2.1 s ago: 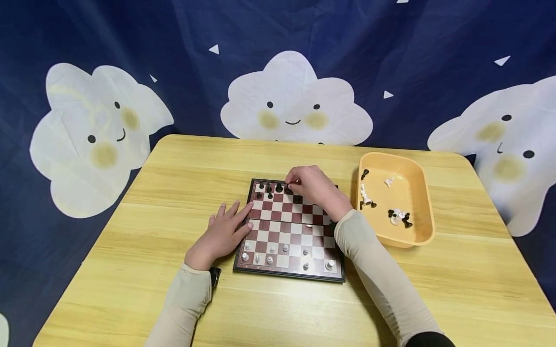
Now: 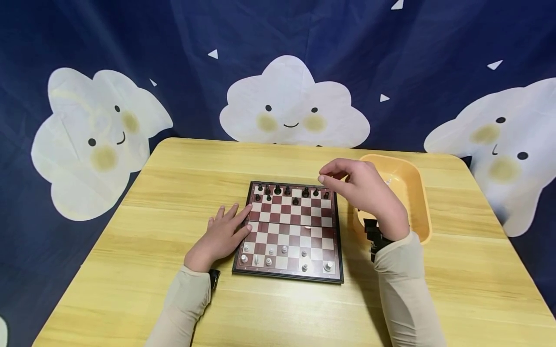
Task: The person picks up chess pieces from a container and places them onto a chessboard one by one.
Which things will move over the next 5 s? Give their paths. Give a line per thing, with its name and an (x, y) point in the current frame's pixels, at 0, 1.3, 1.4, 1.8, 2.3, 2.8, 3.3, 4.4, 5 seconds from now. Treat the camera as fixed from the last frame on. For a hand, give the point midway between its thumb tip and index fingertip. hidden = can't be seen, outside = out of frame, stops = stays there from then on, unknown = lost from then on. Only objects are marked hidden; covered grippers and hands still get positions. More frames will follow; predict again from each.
right hand: (319, 177) (377, 184) (380, 188) (389, 192) (407, 196) (379, 197) (374, 189) (372, 184) (368, 191)

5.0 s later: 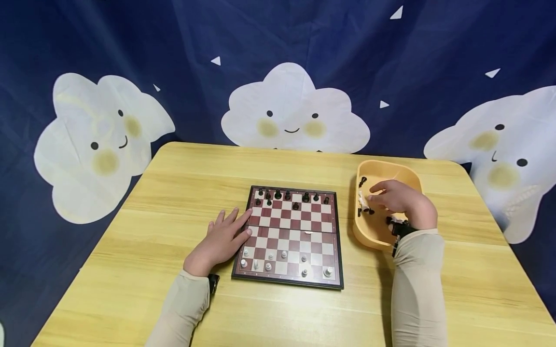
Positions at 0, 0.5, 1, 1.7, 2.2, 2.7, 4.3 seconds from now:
black pawn: (359, 212) (359, 212) (359, 212) (360, 212) (360, 212) (360, 212) (346, 191)
right hand: (368, 196) (363, 203) (366, 200) (359, 211) (358, 215) (359, 214) (347, 188)

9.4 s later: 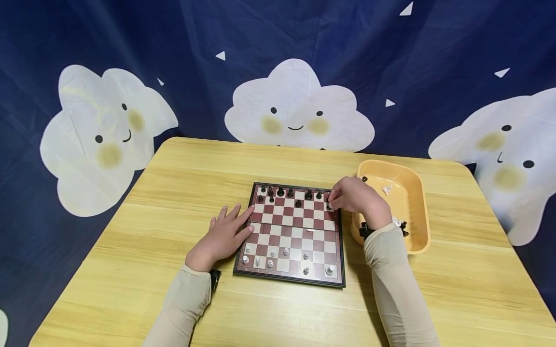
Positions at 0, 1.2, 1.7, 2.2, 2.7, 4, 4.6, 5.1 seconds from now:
black pawn: hidden (389, 221) (389, 221) (387, 221) (378, 224) (367, 185) (321, 191) (308, 198)

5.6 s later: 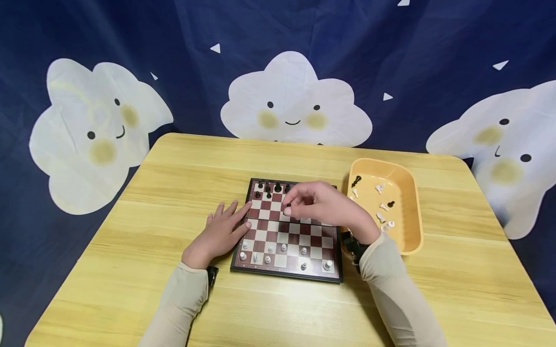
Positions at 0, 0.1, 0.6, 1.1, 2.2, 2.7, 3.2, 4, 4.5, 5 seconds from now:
black pawn: (285, 206) (286, 208) (313, 197) (311, 194) (308, 199) (307, 199) (311, 203) (307, 200) stops
yellow plastic tray: (384, 205) (384, 205) (397, 201) stops
right hand: (285, 211) (285, 212) (310, 202) (312, 194) (308, 196) (308, 197) (311, 202) (307, 198) stops

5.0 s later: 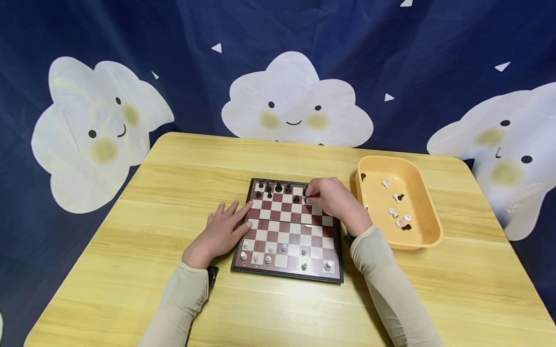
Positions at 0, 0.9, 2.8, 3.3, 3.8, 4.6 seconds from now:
right hand: (306, 198) (386, 169) (381, 174) (379, 175) stops

